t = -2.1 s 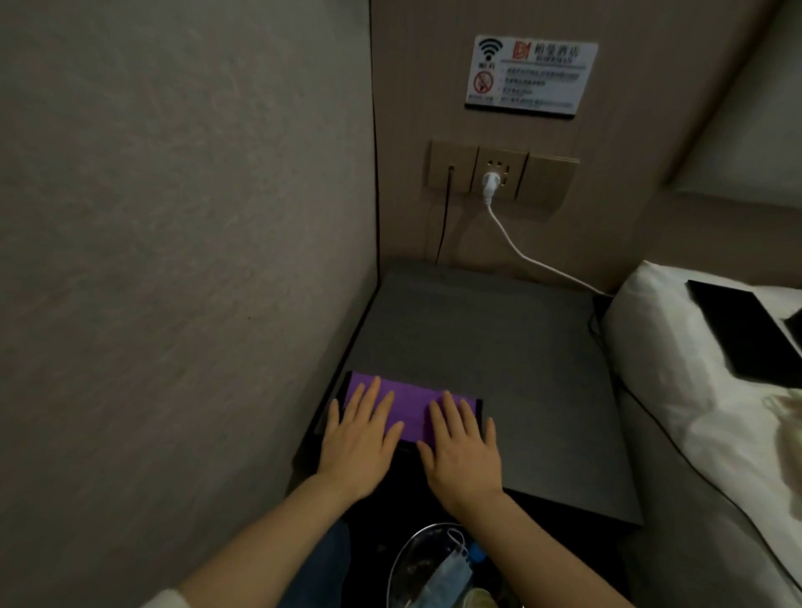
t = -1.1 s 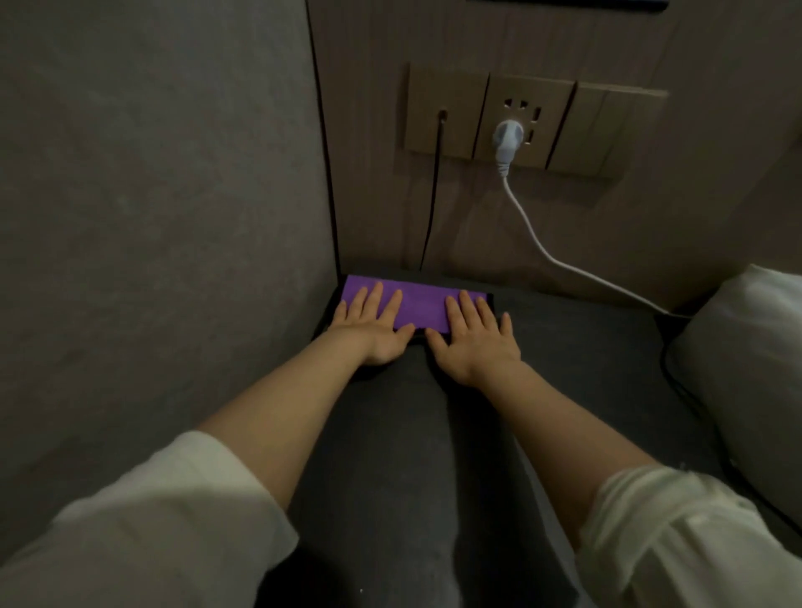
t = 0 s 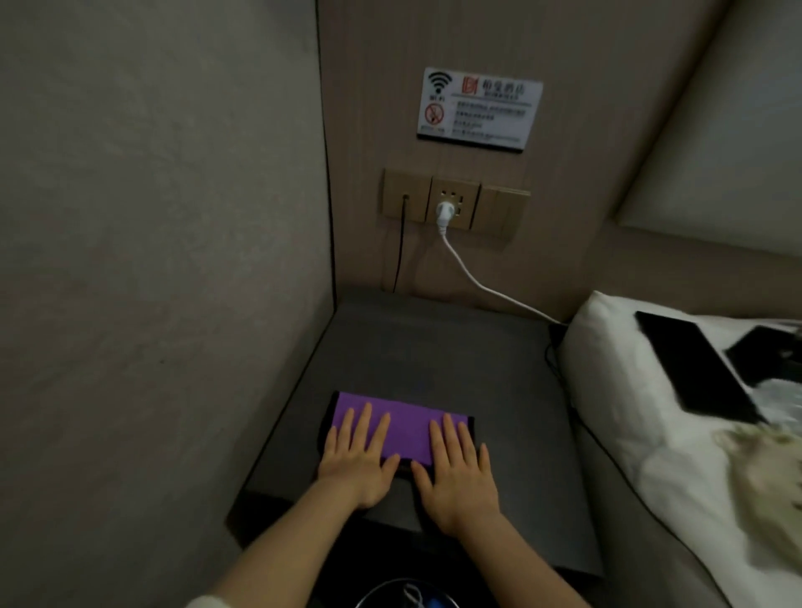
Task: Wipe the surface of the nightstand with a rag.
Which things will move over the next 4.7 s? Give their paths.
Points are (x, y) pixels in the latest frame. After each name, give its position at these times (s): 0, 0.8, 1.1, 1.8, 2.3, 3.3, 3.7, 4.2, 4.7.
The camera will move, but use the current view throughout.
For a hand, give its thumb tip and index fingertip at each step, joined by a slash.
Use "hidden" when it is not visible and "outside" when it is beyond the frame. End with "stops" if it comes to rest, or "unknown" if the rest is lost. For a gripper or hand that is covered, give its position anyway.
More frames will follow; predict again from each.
purple and gray rag with black trim: (402, 431) (416, 487) (423, 467) (443, 384) (457, 327) (457, 375) (471, 455) (503, 497) (510, 430)
left hand: (395, 453)/(383, 411) (418, 518)/(397, 464) (426, 498)/(405, 444) (446, 405)/(427, 369) (460, 340)/(446, 315) (461, 394)/(444, 361) (477, 484)/(454, 434) (513, 534)/(490, 475) (515, 455)/(497, 412)
right hand: (414, 461)/(438, 418) (431, 522)/(459, 470) (434, 497)/(463, 450) (451, 405)/(472, 375) (464, 341)/(483, 322) (466, 394)/(486, 367) (483, 481)/(509, 442) (520, 528)/(550, 483) (520, 451)/(547, 420)

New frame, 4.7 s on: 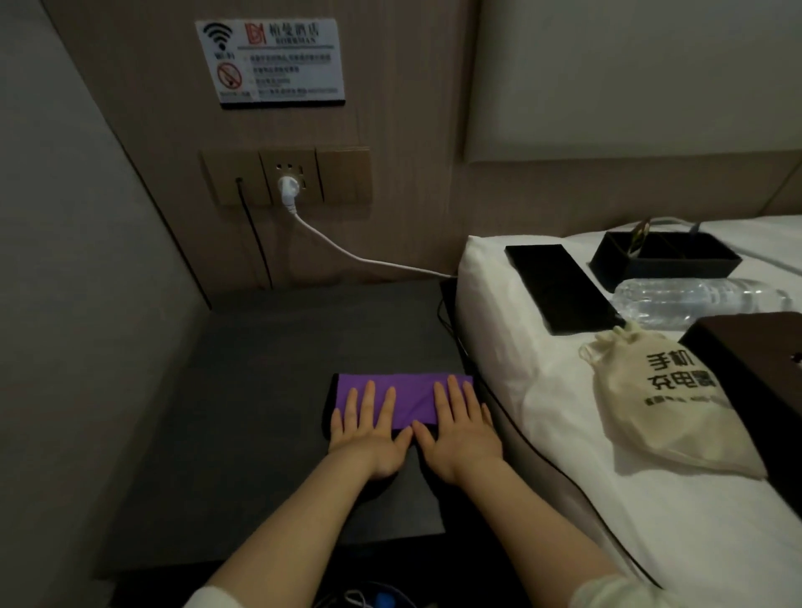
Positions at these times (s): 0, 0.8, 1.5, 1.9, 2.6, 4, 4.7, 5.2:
purple and gray rag with black trim: (403, 401) (397, 295) (398, 324) (407, 388) (445, 437) (430, 320) (452, 442) (432, 518)
left hand: (411, 425)/(389, 386) (404, 308)/(390, 292) (410, 339)/(393, 315) (418, 415)/(398, 378) (467, 450)/(462, 420) (442, 332)/(448, 308) (477, 472)/(487, 435) (445, 552)/(444, 503)
right hand: (415, 419)/(440, 379) (406, 306)/(427, 285) (412, 338)/(434, 315) (425, 409)/(453, 376) (474, 482)/(490, 463) (443, 347)/(453, 356) (483, 485)/(499, 495) (463, 534)/(446, 536)

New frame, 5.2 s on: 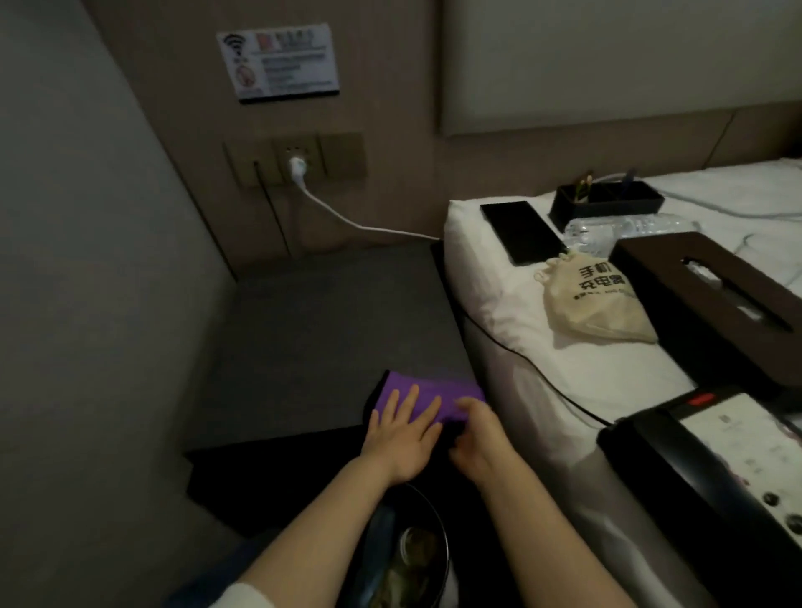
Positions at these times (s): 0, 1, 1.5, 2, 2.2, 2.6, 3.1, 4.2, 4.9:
purple and gray rag with black trim: (426, 401) (384, 428) (255, 455) (317, 437) (289, 435) (229, 440) (237, 420) (261, 288) (254, 329)
left hand: (437, 424)/(436, 397) (322, 405)/(353, 390) (189, 442)/(224, 424) (251, 413)/(284, 404) (243, 417)/(264, 425) (171, 414)/(209, 403) (218, 426)/(193, 416) (253, 286)/(248, 289) (244, 326)/(231, 340)
right hand: (448, 406)/(436, 407) (441, 380)/(410, 395) (308, 397)/(273, 421) (367, 389)/(337, 397) (318, 403)/(291, 406) (230, 434)/(260, 410) (247, 435)/(263, 391) (244, 307)/(261, 279) (234, 353)/(252, 318)

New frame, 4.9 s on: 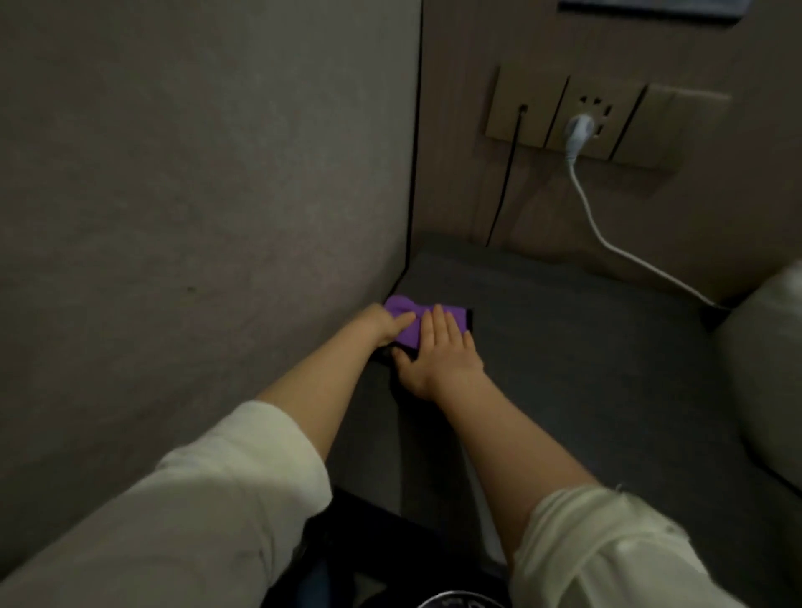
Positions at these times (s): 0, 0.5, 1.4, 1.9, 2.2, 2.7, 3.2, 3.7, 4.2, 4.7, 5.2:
purple and gray rag with black trim: (424, 325) (376, 454) (607, 534) (479, 463) (576, 503) (586, 500) (604, 496) (596, 445) (551, 508) (535, 493) (527, 490)
left hand: (413, 315)/(387, 320) (366, 461)/(319, 430) (635, 583)/(596, 499) (380, 488)/(410, 437) (485, 536)/(498, 522) (511, 446)/(511, 455) (638, 505)/(673, 499) (539, 293)/(531, 314) (485, 532)/(473, 545) (472, 506)/(503, 469) outside
right hand: (394, 349)/(427, 310) (356, 531)/(397, 454) outside/(689, 550) (504, 527)/(540, 462) (650, 592)/(652, 513) (697, 585)/(707, 587) (630, 546)/(671, 530) outside (726, 581)/outside (659, 554)/(634, 500) outside

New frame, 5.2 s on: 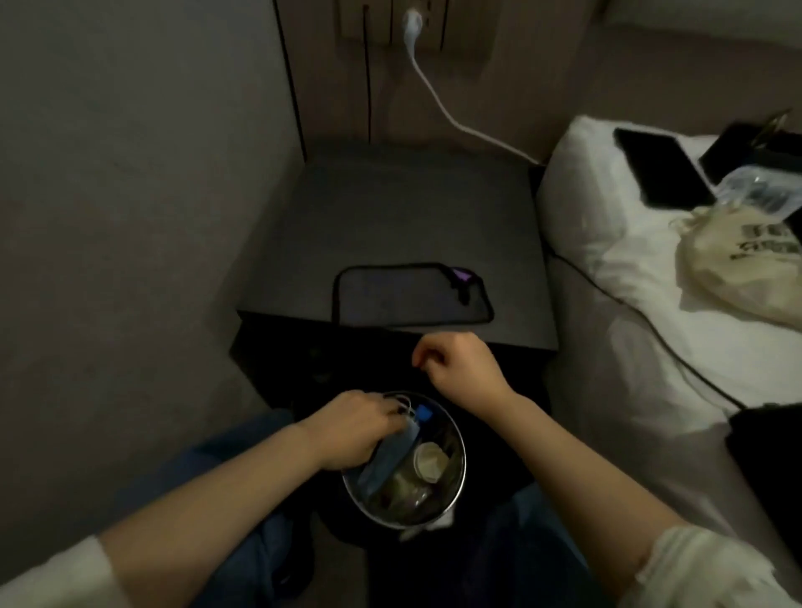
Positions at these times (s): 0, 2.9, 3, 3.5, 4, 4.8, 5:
pale green square basin: hidden (404, 397) (409, 402) (412, 398) (414, 389) (388, 464) (383, 490)
left hand: (379, 434)/(399, 426) (381, 411)/(391, 411) (383, 419)/(391, 419) (379, 420)/(384, 419) (376, 407)/(380, 398) (328, 527)/(336, 501) (321, 559)/(330, 534)
right hand: (433, 363)/(413, 364) (431, 423)/(427, 418) (432, 427)/(431, 413) (431, 426)/(432, 418) (433, 425)/(432, 410) (416, 524)/(421, 505) (407, 559)/(407, 535)

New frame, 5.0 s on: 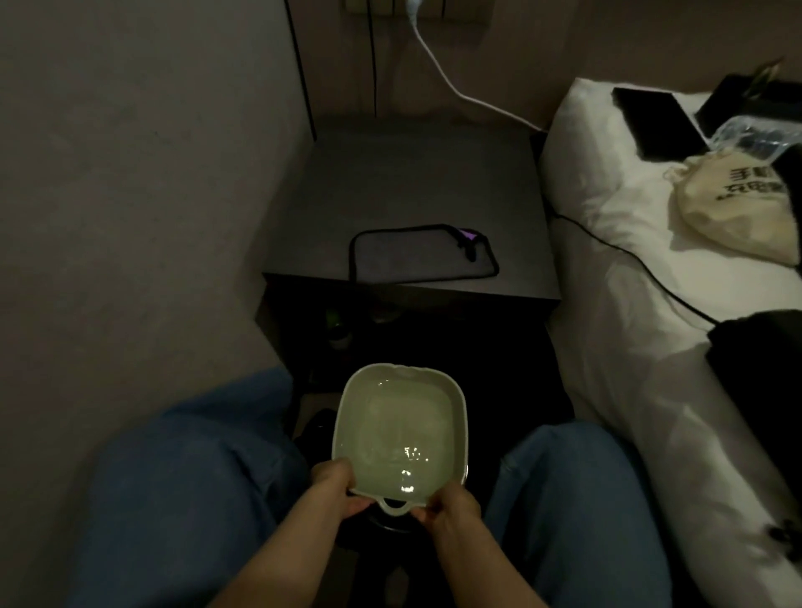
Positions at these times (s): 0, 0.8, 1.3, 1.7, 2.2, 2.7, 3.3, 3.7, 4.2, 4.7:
pale green square basin: (401, 434) (404, 459) (404, 460) (406, 461) (405, 458) (404, 455) (406, 459) (405, 461) (405, 445) (409, 408)
left hand: (349, 489)/(356, 471) (360, 503)/(352, 480) (354, 512)/(358, 485) (355, 510)/(356, 486) (359, 505)/(362, 483) (356, 506)/(358, 481) (346, 452)/(342, 451) (349, 454)/(352, 433) (345, 435)/(356, 416) (354, 405)/(366, 392)
right hand: (425, 492)/(424, 474) (426, 519)/(427, 507) (431, 520)/(436, 508) (430, 523)/(441, 502) (429, 514)/(433, 500) (430, 510)/(435, 497) (457, 462)/(455, 452) (458, 470)/(455, 453) (460, 445)/(457, 435) (462, 409)/(452, 403)

